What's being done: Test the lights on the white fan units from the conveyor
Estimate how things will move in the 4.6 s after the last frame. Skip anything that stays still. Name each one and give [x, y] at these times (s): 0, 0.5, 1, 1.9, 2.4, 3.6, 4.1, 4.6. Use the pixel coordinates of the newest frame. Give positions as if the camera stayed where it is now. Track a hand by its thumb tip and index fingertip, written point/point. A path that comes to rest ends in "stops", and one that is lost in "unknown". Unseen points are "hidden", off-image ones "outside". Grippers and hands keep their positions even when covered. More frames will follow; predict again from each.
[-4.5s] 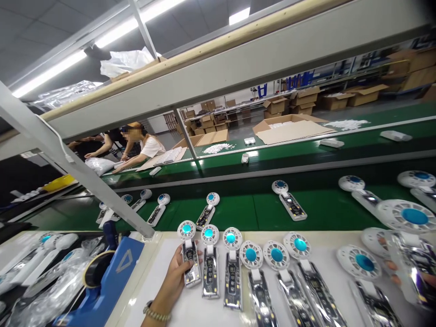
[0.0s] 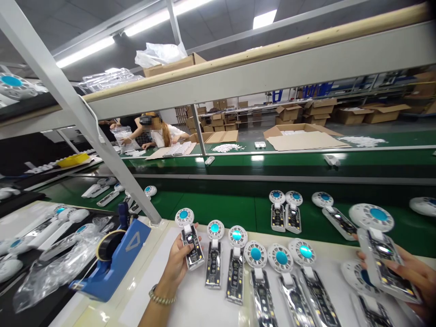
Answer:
white handheld fan: [277, 210] [277, 210] [277, 210] [237, 205] [190, 211] stops
white handheld fan: [189, 238] [190, 239] [191, 259] [141, 211] stops
white handheld fan: [381, 250] [379, 258] [376, 269] [203, 201] stops
white handheld fan: [294, 211] [294, 211] [294, 211] [294, 211] [274, 210] [195, 291] [188, 294] [192, 294]
white handheld fan: [334, 214] [334, 214] [334, 214] [284, 208] [309, 202] [347, 268] [346, 267] [344, 266]
left hand: [196, 244]/[194, 226] [195, 242]/[192, 224] [186, 226]/[202, 230] [239, 193]/[236, 194] [256, 199]/[253, 204] [212, 255]/[208, 242] stops

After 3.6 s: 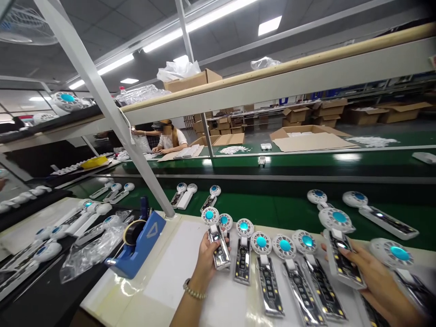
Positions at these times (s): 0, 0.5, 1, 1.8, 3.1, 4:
white handheld fan: [216, 238] [210, 238] [214, 235] [237, 228] [233, 223] [203, 191]
white handheld fan: [341, 247] [338, 246] [335, 245] [336, 240] [334, 237] [273, 184]
left hand: [222, 239]/[218, 230] [224, 241]/[219, 230] [224, 240]/[220, 229] [225, 243]/[221, 226] [224, 244]/[220, 226] [202, 184]/[198, 190]

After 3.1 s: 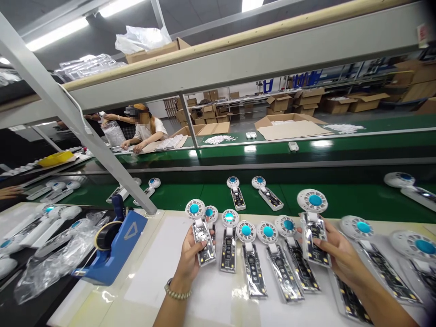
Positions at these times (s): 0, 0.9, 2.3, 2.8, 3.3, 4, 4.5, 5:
white handheld fan: [201, 233] [182, 186] [161, 177] [161, 177] [161, 177] [161, 177] [161, 177] hidden
white handheld fan: [315, 227] [256, 172] [183, 158] stops
white handheld fan: [236, 193] [236, 193] [238, 253] [252, 191] [227, 217] [239, 233] [244, 235] [243, 233]
white handheld fan: [267, 193] [267, 193] hidden [292, 183] [307, 221] [273, 244] stops
bunch of five white fans: [251, 256] hidden [259, 234] [268, 186] [244, 181] stops
left hand: [207, 240]/[203, 221] [184, 178]/[181, 184] [231, 250]/[229, 232] [255, 202]/[253, 194] [227, 217]/[225, 210] [242, 240]/[239, 229] [247, 246]/[245, 232] [245, 243]/[241, 229]
right hand: [313, 234]/[310, 212] [252, 172]/[252, 172] unknown

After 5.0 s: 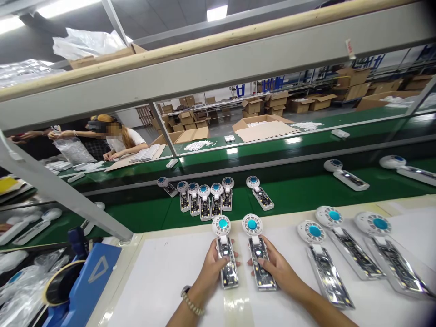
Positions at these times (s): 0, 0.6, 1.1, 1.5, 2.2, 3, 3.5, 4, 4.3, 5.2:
white handheld fan: [225, 252] [227, 252] [227, 253] [227, 254] [199, 201] [116, 213] stops
white handheld fan: [259, 252] [260, 252] [259, 253] [260, 256] [240, 195] [150, 214] stops
bunch of three white fans: [350, 247] [350, 247] [350, 247] [350, 247] [350, 247] [350, 247] [319, 232] [261, 188] [232, 191] [232, 191]
white handheld fan: [260, 193] [260, 193] [260, 193] [260, 193] [260, 193] [222, 223] [294, 239] [229, 201] [222, 232] [225, 236]
white handheld fan: [346, 174] [346, 174] [346, 174] [346, 174] [346, 174] outside [386, 230] [287, 201] [268, 236] [253, 243]
left hand: [233, 256]/[228, 240] [235, 263]/[230, 242] [235, 264]/[230, 242] [233, 261]/[230, 241] [196, 193]/[194, 198] [229, 226]/[231, 224] [314, 258]/[300, 236] [239, 200]/[231, 197] [224, 235]/[219, 224] [231, 239]/[225, 227]
right hand: [260, 255]/[259, 235] [261, 260]/[258, 232] [260, 261]/[257, 233] [262, 260]/[256, 237] [244, 186]/[246, 184] [420, 241]/[415, 234] [360, 246]/[342, 231] [271, 200]/[271, 195] [262, 235]/[254, 227] [259, 238]/[257, 226]

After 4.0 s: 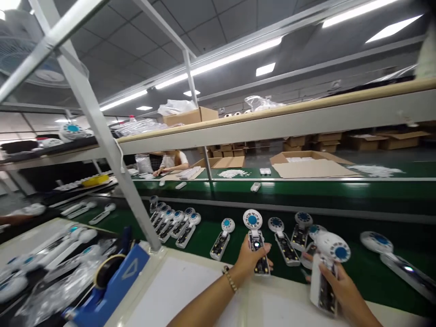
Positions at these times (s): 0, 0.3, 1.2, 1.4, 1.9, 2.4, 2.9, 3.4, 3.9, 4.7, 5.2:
bunch of three white fans: [298, 238] [261, 232] stops
white handheld fan: [257, 242] [244, 276] [242, 283] [242, 283] [244, 282] [245, 281] [245, 280] [246, 280] [246, 280] [260, 267] [253, 237]
white handheld fan: [327, 271] [298, 308] [286, 309] [286, 310] [287, 307] [288, 307] [287, 306] [287, 305] [287, 307] [291, 275] [285, 243]
white handheld fan: [399, 263] [399, 263] [399, 263] [399, 263] [399, 263] [399, 263] [399, 263] [399, 263] [399, 263] [399, 263] [235, 235]
white handheld fan: [427, 272] [427, 272] [427, 272] [427, 272] [427, 272] [427, 272] [427, 272] [427, 272] [427, 272] [427, 272] [332, 247]
left hand: [268, 244]/[260, 238] [246, 282]/[242, 265] [253, 291]/[248, 272] [254, 291]/[248, 271] [253, 288]/[247, 270] [253, 290]/[247, 269] [255, 297]/[247, 270] [254, 296]/[246, 269] [254, 296]/[247, 268] [259, 238]/[267, 258] [241, 233]/[235, 233]
right hand: [313, 259]/[314, 252] [295, 304]/[286, 288] [289, 307]/[290, 288] [289, 306]/[290, 289] [288, 305]/[290, 288] [288, 307]/[289, 285] [288, 317]/[286, 282] [291, 318]/[285, 282] [290, 318]/[283, 280] [285, 249]/[279, 266] [323, 248]/[332, 250]

